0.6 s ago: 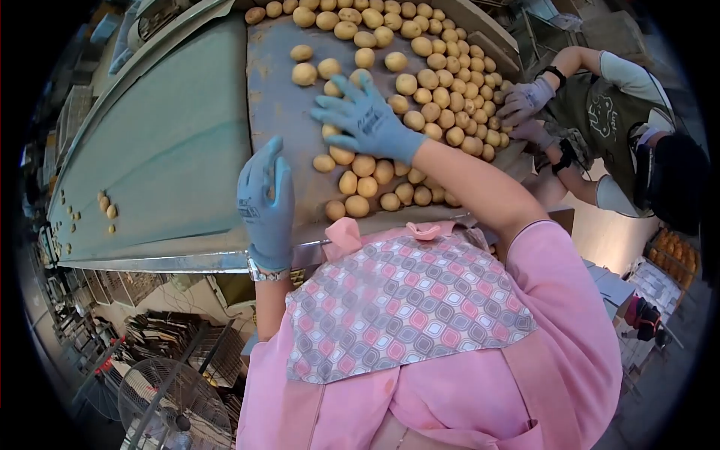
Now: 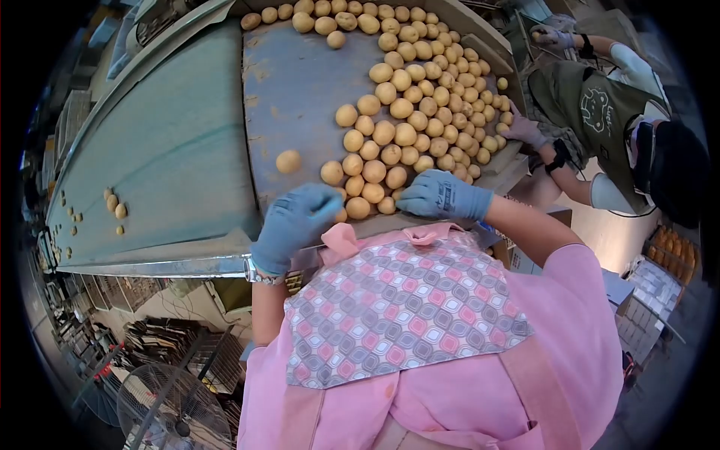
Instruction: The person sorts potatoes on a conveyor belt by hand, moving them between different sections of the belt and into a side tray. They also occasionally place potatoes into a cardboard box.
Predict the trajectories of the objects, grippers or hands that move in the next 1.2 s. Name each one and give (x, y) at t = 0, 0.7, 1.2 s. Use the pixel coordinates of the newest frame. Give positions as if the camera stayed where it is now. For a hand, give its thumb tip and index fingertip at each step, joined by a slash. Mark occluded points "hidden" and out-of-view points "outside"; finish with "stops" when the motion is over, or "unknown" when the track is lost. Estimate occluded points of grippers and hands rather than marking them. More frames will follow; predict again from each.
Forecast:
round yellow potato: (288, 162) (275, 54) (275, 54)
greenish-yellow potato: (405, 135) (397, 130) (392, 175)
left hand: (325, 205)/(329, 192) (268, 173)/(266, 153) (268, 173)/(263, 154)
right hand: (418, 205)/(411, 200) (401, 144)/(395, 120) (381, 152)/(384, 129)

